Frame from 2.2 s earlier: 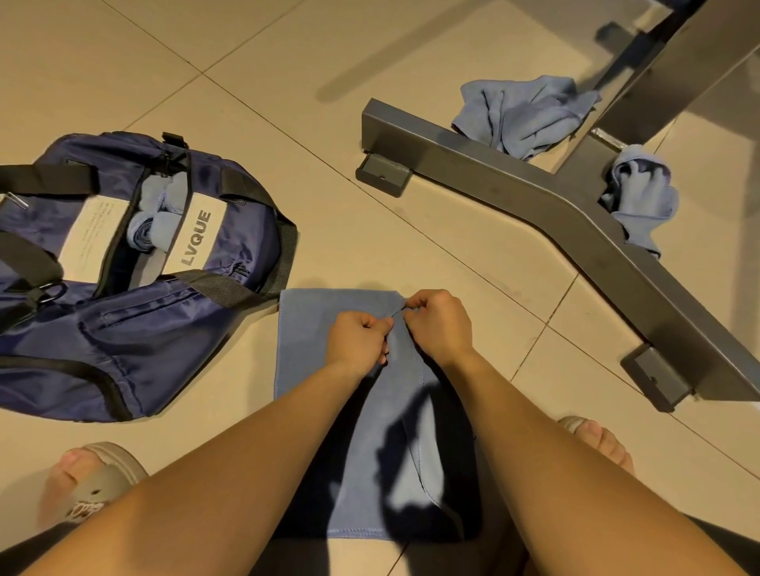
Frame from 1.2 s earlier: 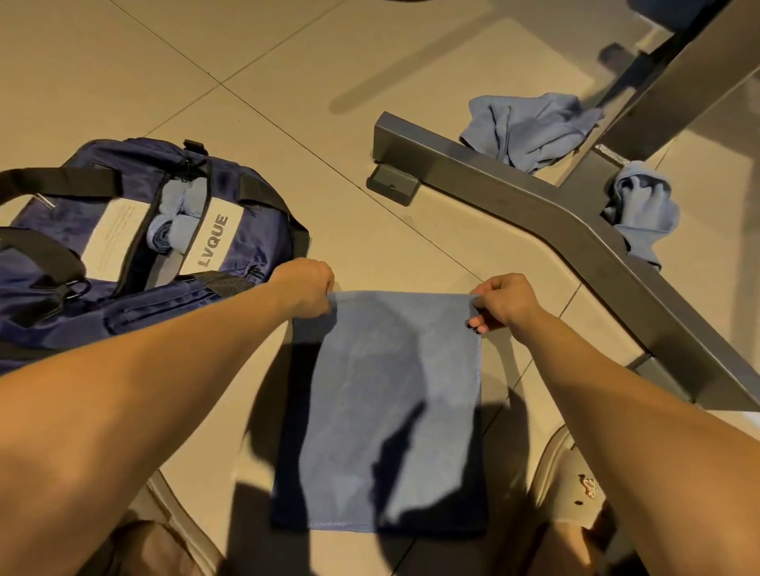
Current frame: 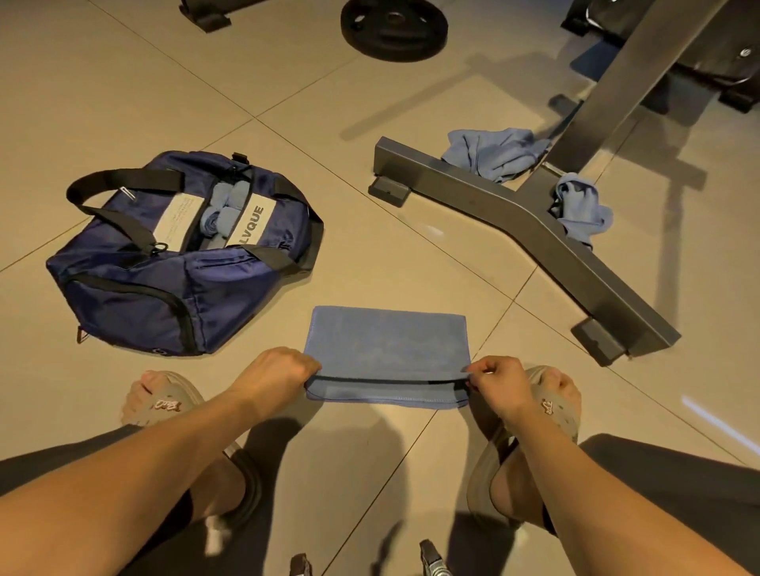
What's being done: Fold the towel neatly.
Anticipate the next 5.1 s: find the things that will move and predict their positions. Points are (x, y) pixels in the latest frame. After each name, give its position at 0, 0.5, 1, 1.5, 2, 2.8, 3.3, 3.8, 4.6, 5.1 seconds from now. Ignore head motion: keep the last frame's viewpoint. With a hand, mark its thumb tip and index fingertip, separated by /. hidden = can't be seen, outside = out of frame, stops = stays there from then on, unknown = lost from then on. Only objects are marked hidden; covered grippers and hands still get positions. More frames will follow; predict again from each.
blue towel: (388, 354) (389, 362) (389, 361) (391, 363) (392, 323) (402, 314) (391, 324) (388, 328) (386, 336) (387, 335)
left hand: (306, 383)/(313, 378) (301, 400)/(312, 392) (365, 360)/(356, 319) (329, 337)/(329, 318) (333, 341)/(322, 348) (331, 351)/(337, 347) (338, 367)/(337, 369) (335, 371)/(335, 367) (333, 365)/(333, 365) (340, 385)/(347, 376)
right hand: (476, 381)/(464, 378) (474, 402)/(464, 407) (413, 351)/(418, 317) (451, 340)/(461, 331) (441, 264)/(445, 248) (382, 391)/(376, 384) (369, 396)/(373, 381) (384, 379)/(388, 383) (404, 394)/(399, 402) (393, 405)/(396, 405)

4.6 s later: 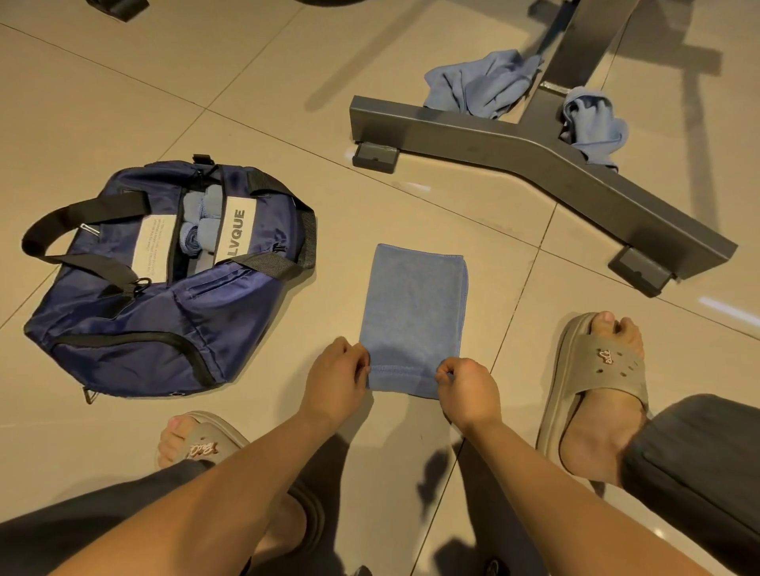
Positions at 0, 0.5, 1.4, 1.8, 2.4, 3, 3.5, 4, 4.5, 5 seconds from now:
blue towel: (413, 321) (413, 319) (416, 311) (417, 303) (419, 292) (420, 281) (418, 268) (416, 259) (411, 259) (427, 271)
left hand: (364, 364)/(364, 365) (376, 384)/(382, 373) (386, 352)/(389, 347) (395, 345)/(396, 344) (397, 318)/(401, 316) (399, 288)/(401, 295) (400, 271)/(402, 269) (406, 249)/(388, 239) (400, 237)/(364, 251) (408, 252)/(396, 252)
right hand: (447, 377)/(443, 387) (438, 392)/(441, 391) (443, 350)/(451, 358) (428, 357)/(433, 353) (432, 338)/(437, 329) (442, 312)/(436, 308) (437, 284)/(435, 285) (440, 260)/(435, 266) (442, 250)/(438, 262) (462, 232)/(453, 239)

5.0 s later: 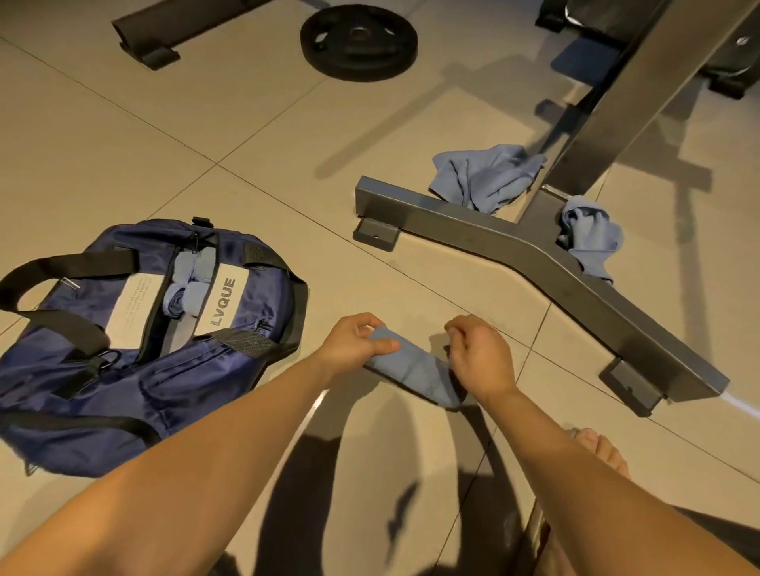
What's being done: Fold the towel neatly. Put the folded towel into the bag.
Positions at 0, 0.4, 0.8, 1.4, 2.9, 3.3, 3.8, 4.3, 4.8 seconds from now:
blue towel: (414, 368) (368, 354) (191, 144) (27, 244) (143, 305) (143, 303) (142, 308) (139, 306) (178, 313)
navy duffel bag: (145, 344) (145, 344) (145, 344) (145, 344) (145, 344) (155, 352) (171, 353) (152, 354) (162, 355)
left hand: (397, 346)/(385, 343) (372, 297)/(375, 269) (203, 216)/(207, 154) (22, 250)/(37, 241) (125, 295)/(106, 291) (123, 299)/(111, 293) (111, 308)/(106, 297) (111, 307)/(109, 298) (162, 320)/(129, 307)
right hand: (454, 332)/(444, 336) (363, 332)/(357, 324) (231, 143)/(235, 114) (133, 231)/(155, 236) (201, 304)/(192, 295) (217, 309)/(212, 298) (224, 299)/(209, 289) (224, 296)/(222, 297) (247, 302)/(253, 306)

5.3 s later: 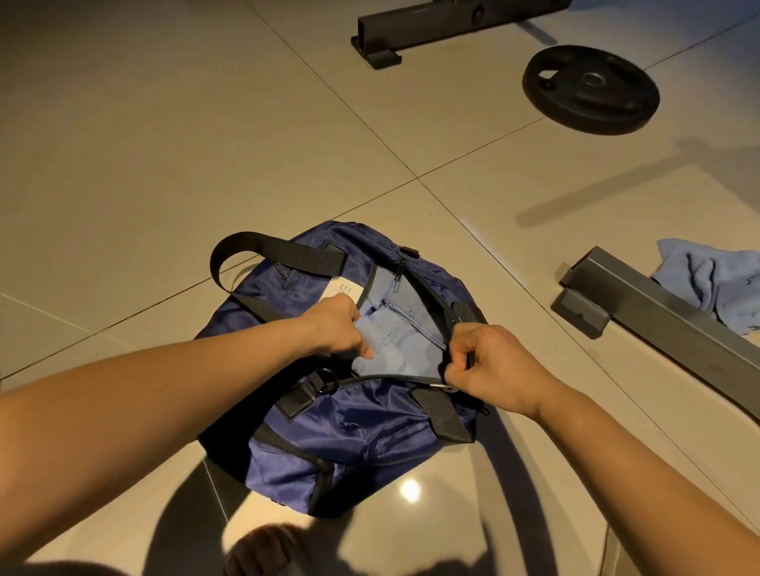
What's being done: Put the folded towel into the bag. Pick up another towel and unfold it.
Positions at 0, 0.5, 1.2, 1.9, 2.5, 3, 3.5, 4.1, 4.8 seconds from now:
blue towel: (389, 346) (383, 346) (375, 343) (367, 356) stops
left hand: (374, 355)/(346, 337) (362, 358)/(339, 340) (363, 338)/(349, 322) (408, 302)/(413, 288) (739, 342)/(718, 327) outside outside unknown
right hand: (455, 370)/(468, 378) (423, 367)/(417, 373) (414, 362)/(412, 383) (502, 366)/(499, 390) outside outside outside unknown

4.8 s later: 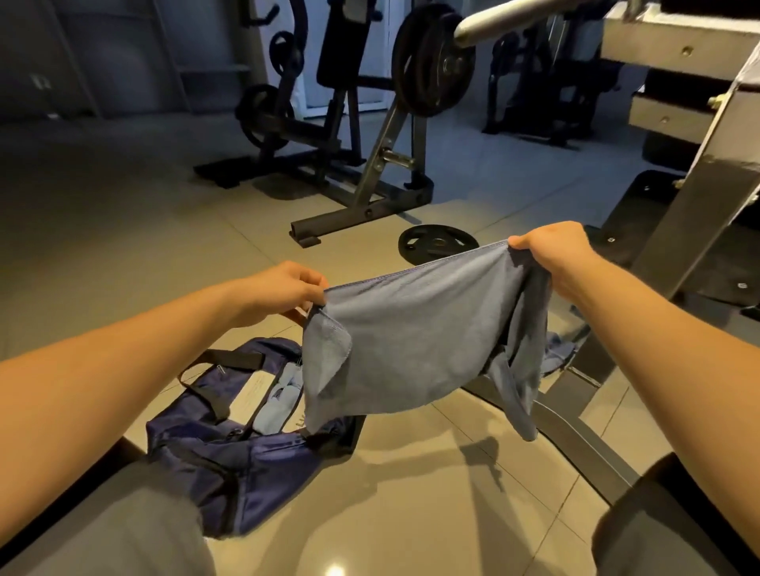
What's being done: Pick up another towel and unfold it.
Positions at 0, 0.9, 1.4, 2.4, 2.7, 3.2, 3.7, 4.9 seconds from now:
blue towel: (425, 336) (417, 368) (423, 358) (415, 337) (411, 346) (417, 401) (383, 371) (402, 371)
left hand: (326, 299)/(326, 310) (420, 298)/(427, 292) (362, 288)/(356, 298) (346, 287)/(342, 295) (347, 298)/(341, 305) (368, 336)/(374, 323) (402, 297)/(405, 284) (409, 291)/(413, 296)
right hand: (504, 236)/(520, 245) (420, 276)/(415, 291) (489, 324)/(496, 330) (532, 278)/(530, 289) (532, 263)/(531, 274) (455, 243)/(461, 236) (411, 283)/(405, 285) (435, 281)/(428, 282)

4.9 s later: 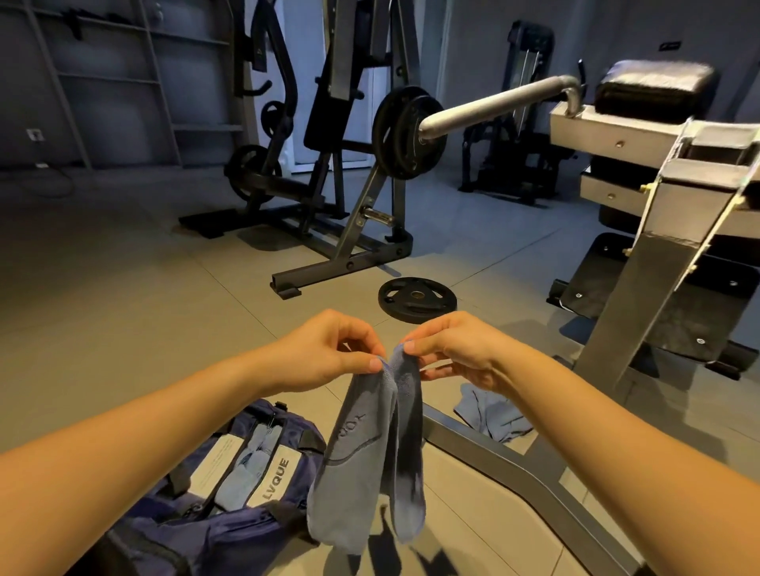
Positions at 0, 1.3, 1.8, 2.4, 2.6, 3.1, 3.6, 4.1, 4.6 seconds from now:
blue towel: (370, 445) (388, 441) (423, 440) (441, 429) (453, 412) (442, 405) (395, 384) (401, 391) (387, 378)
left hand: (379, 361)/(382, 366) (392, 361)/(388, 357) (424, 432)/(413, 439) (411, 417)/(407, 419) (394, 412)/(389, 417) (362, 344)/(357, 362) (311, 312)/(316, 318) (309, 322)/(305, 324) (313, 335)/(298, 340)
right hand: (406, 348)/(399, 349) (412, 327)/(405, 334) (457, 320)/(450, 325) (494, 306)/(498, 309) (522, 307)/(522, 303) (539, 311)/(538, 309) (507, 314)/(497, 313) (505, 313)/(493, 312) (499, 321)/(491, 317)

